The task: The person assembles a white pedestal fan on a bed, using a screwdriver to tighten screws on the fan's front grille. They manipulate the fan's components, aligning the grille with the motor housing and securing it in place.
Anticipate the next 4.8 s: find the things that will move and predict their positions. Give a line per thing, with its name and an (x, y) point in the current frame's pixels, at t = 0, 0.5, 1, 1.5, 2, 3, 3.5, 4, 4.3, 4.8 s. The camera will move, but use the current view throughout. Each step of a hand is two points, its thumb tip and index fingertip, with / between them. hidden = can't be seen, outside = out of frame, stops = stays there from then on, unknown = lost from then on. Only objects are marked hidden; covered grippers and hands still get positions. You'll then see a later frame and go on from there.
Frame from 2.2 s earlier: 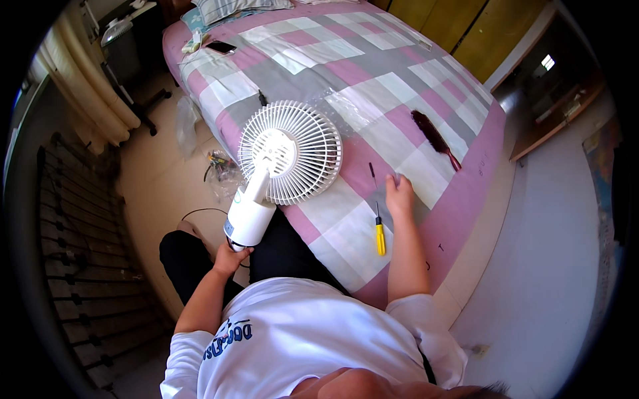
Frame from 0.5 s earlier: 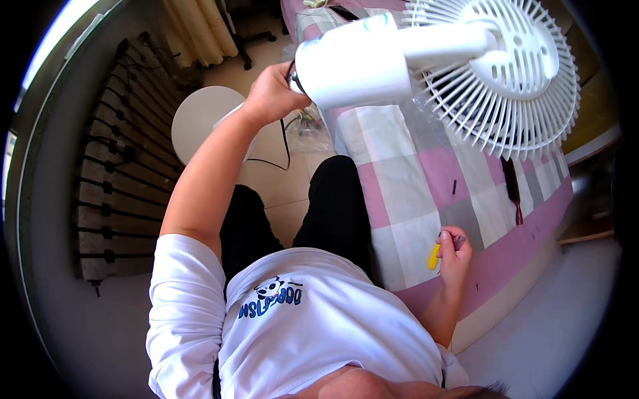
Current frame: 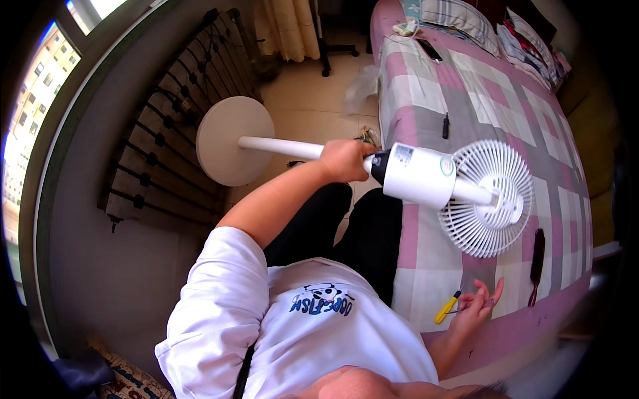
white pedestal fan: (417, 176) (397, 217) (375, 221) (371, 218) (372, 216) (380, 216) stops
clear purple-handled screwdriver: (471, 306) (465, 298) (462, 317) (460, 300) (431, 291) (429, 279) (439, 260) (437, 260) (436, 259) (432, 263)
left hand: (364, 176)/(372, 158) (347, 219)/(354, 205) (330, 227)/(335, 215) (344, 238)/(348, 193) (352, 240)/(353, 186) (356, 240)/(363, 187) (358, 237)/(364, 186) (359, 235)/(365, 186) unknown
right hand: (485, 289)/(500, 278) (467, 285)/(475, 273) (482, 309)/(467, 306) (452, 292)/(455, 292) (421, 290)/(432, 284) (424, 277)/(430, 274) (430, 259)/(440, 258) (428, 260)/(438, 259) (429, 261)/(435, 256) (426, 264)/(435, 262)

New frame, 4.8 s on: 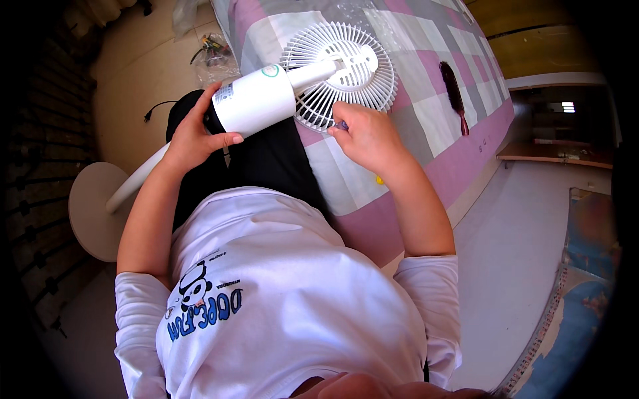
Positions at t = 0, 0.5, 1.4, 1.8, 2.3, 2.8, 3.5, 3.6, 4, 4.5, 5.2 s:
left hand: (241, 139)/(220, 84) (241, 140)/(220, 84) (241, 145)/(219, 88) (241, 144)/(220, 85) (317, 139)/(335, 106) (329, 136)/(335, 130) (327, 132)/(329, 128) (326, 132)/(327, 128) (340, 140)/(345, 123) (331, 133)/(328, 123) (331, 138)/(329, 136)
right hand: (334, 130)/(344, 124) (331, 127)/(345, 121) (338, 138)/(343, 132) (350, 137)/(344, 135) (345, 137)/(340, 131) (337, 136)/(340, 130) (336, 136)/(335, 125) (334, 139)/(333, 129) (331, 135)/(332, 128) (342, 136)/(339, 127) (339, 133)/(344, 123)

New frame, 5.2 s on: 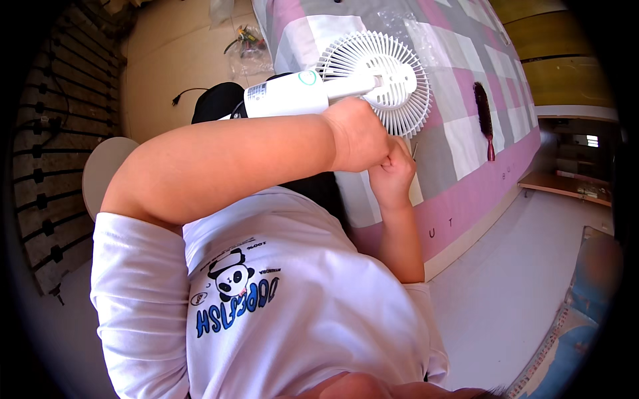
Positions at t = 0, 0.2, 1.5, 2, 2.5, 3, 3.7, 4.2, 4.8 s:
left hand: (360, 152)/(358, 148) (370, 155)/(374, 150) (371, 152)/(377, 143) (368, 148)/(370, 140) (374, 150)/(379, 144) (374, 149)/(385, 144) (367, 148)/(370, 141) (376, 152)/(381, 142) (372, 143)/(381, 137)
right hand: (368, 147)/(374, 138) (368, 147)/(373, 140) (370, 151)/(374, 144) (372, 150)/(378, 142) (373, 151)/(376, 146) (375, 146)/(374, 140) (373, 149)/(384, 125) (373, 146)/(375, 144) (370, 146)/(374, 139)

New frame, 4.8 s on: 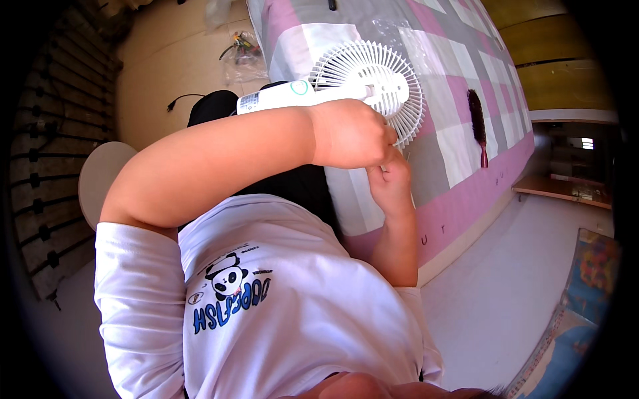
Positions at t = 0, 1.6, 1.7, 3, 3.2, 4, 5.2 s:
left hand: (364, 152)/(372, 147) (372, 159)/(383, 149) (371, 158)/(382, 148) (366, 161)/(384, 149) (362, 162)/(379, 149) (379, 154)/(376, 139) (340, 163)/(345, 162)
right hand: (362, 155)/(366, 148) (365, 156)/(369, 145) (365, 156)/(369, 145) (363, 158)/(377, 134) (363, 159)/(376, 133) (362, 156)/(366, 144) (374, 183)/(382, 170)

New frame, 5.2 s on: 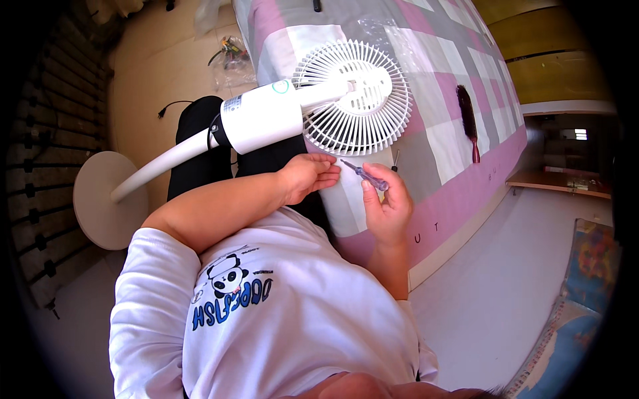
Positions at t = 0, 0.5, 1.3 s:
clear purple-handled screwdriver: (366, 176) (356, 167) (354, 161)
right hand: (363, 182)/(370, 169) (355, 173)/(359, 159) (353, 165)/(354, 149)

